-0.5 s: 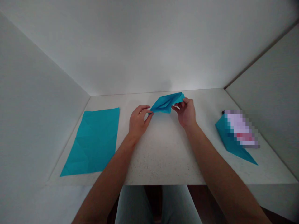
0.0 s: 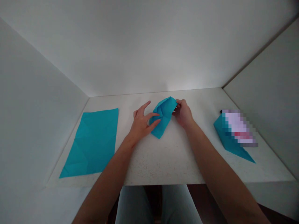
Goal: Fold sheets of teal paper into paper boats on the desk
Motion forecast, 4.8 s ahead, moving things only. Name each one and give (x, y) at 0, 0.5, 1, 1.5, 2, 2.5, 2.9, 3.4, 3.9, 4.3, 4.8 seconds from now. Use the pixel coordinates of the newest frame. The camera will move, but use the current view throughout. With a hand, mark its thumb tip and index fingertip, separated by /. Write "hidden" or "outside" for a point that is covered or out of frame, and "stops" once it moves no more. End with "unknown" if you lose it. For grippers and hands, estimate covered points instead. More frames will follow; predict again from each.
teal paper sheet: (164, 116) (160, 116) (160, 119) (158, 124) (158, 121) (155, 119) (160, 117) (159, 116) (162, 121) (165, 122) (165, 121)
left hand: (158, 120)/(157, 116) (157, 118)/(155, 110) (155, 116)/(151, 123) (155, 115)/(153, 113) (146, 108)/(145, 112) (133, 105)/(135, 109) (136, 103)/(136, 107) (126, 101)/(126, 104) (142, 108)/(138, 104) (154, 117)/(152, 109) (157, 125)/(153, 112)
right hand: (176, 97)/(179, 106) (162, 108)/(164, 102) (163, 109)/(163, 109) (157, 115)/(158, 116) (160, 111)/(162, 112) (165, 104)/(165, 103) (169, 102)/(165, 99) (177, 98)/(175, 97) (178, 102)/(182, 97) (157, 118)/(155, 108) (158, 117)/(159, 107)

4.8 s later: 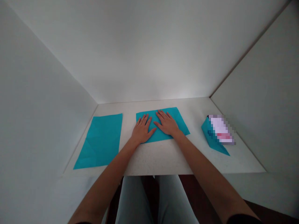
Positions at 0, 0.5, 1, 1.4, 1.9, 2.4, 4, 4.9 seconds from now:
teal paper sheet: (161, 124) (158, 124) (159, 124) (161, 127) (163, 139) (164, 149) (136, 176) (102, 144)
left hand: (155, 127)/(151, 117) (159, 124)/(153, 116) (154, 125)/(145, 115) (154, 127)/(144, 117) (152, 141)/(141, 125) (158, 132)/(146, 127) (99, 170)/(100, 150) (123, 143)/(116, 132)
right hand: (155, 121)/(156, 112) (165, 117)/(169, 108) (165, 118)/(168, 108) (168, 133)/(171, 123) (182, 143)/(186, 129) (176, 151)/(177, 135) (188, 142)/(188, 134) (192, 145)/(191, 137)

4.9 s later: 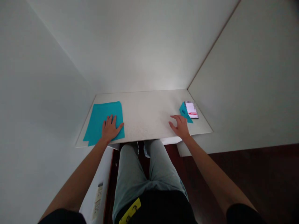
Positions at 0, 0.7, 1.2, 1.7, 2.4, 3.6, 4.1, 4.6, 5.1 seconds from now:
teal paper sheet: (185, 113) (160, 104) (145, 102) (144, 99) (147, 102) (146, 102) stops
left hand: (122, 123)/(116, 116) (138, 106)/(136, 102) (147, 103)/(145, 103) (147, 102)/(144, 101) (143, 102)/(147, 104) (147, 106)/(147, 106) (145, 105)/(145, 105) stops
right hand: (172, 120)/(172, 116) (164, 106)/(165, 108) (150, 102)/(151, 101) (149, 102)/(150, 101) (152, 99)/(153, 101) (149, 102)/(149, 95) (152, 102)/(147, 100) (151, 102)/(149, 102) (151, 100)/(150, 100)

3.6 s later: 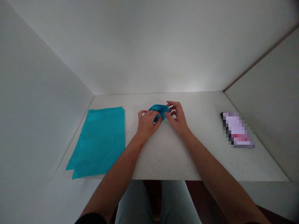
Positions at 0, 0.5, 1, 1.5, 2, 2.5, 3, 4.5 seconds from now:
left hand: (161, 117)/(160, 117) (158, 115)/(158, 115) (156, 116)/(157, 115) (156, 117)/(155, 113) (156, 117)/(156, 116) (156, 117)/(156, 115) (156, 117)/(157, 113) (159, 121)/(159, 111)
right hand: (165, 113)/(166, 102) (169, 113)/(161, 109) (167, 112)/(165, 112) (167, 110)/(166, 109) (168, 111)/(167, 109) (169, 110)/(168, 110) (164, 116)/(164, 110) (167, 113)/(167, 114)

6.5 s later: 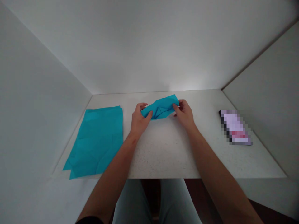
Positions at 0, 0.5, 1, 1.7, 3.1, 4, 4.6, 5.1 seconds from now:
teal paper sheet: (161, 108) (159, 124) (160, 121) (161, 117) (157, 113) (165, 120) (164, 126) (164, 137)
left hand: (151, 111)/(146, 105) (159, 115)/(158, 113) (155, 111)/(158, 115) (156, 111)/(158, 114) (151, 106)/(157, 104) (144, 109)/(137, 99) (173, 136)/(169, 118) (173, 148)/(166, 130)
right hand: (172, 104)/(174, 103) (164, 112)/(163, 106) (164, 111)/(164, 110) (168, 106)/(170, 110) (165, 108)/(166, 110) (182, 104)/(181, 104) (168, 110)/(162, 107) (161, 130)/(159, 120)

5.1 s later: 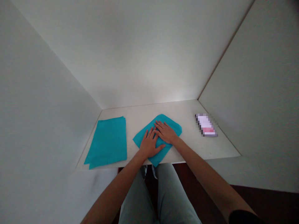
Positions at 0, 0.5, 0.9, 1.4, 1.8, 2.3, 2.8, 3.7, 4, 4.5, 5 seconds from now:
teal paper sheet: (158, 138) (159, 145) (158, 143) (156, 140) (159, 140) (159, 140) (161, 141) (160, 141) (160, 141) (158, 142) (164, 147)
left hand: (164, 145)/(159, 132) (166, 153)/(161, 139) (161, 151)/(157, 139) (149, 147)/(143, 135) (156, 149)/(151, 138) (152, 146)/(148, 136) (155, 142)/(148, 131) (155, 136)/(145, 127) (152, 140)/(145, 130) (157, 162)/(151, 144) (150, 158)/(152, 154)
right hand: (155, 132)/(154, 125) (159, 131)/(159, 123) (155, 127)/(154, 119) (155, 135)/(154, 126) (160, 136)/(162, 127) (170, 141)/(176, 131) (161, 139)/(163, 129) (163, 138)/(169, 127) (163, 138)/(169, 127) (164, 140)/(164, 129) (192, 136)/(189, 126)

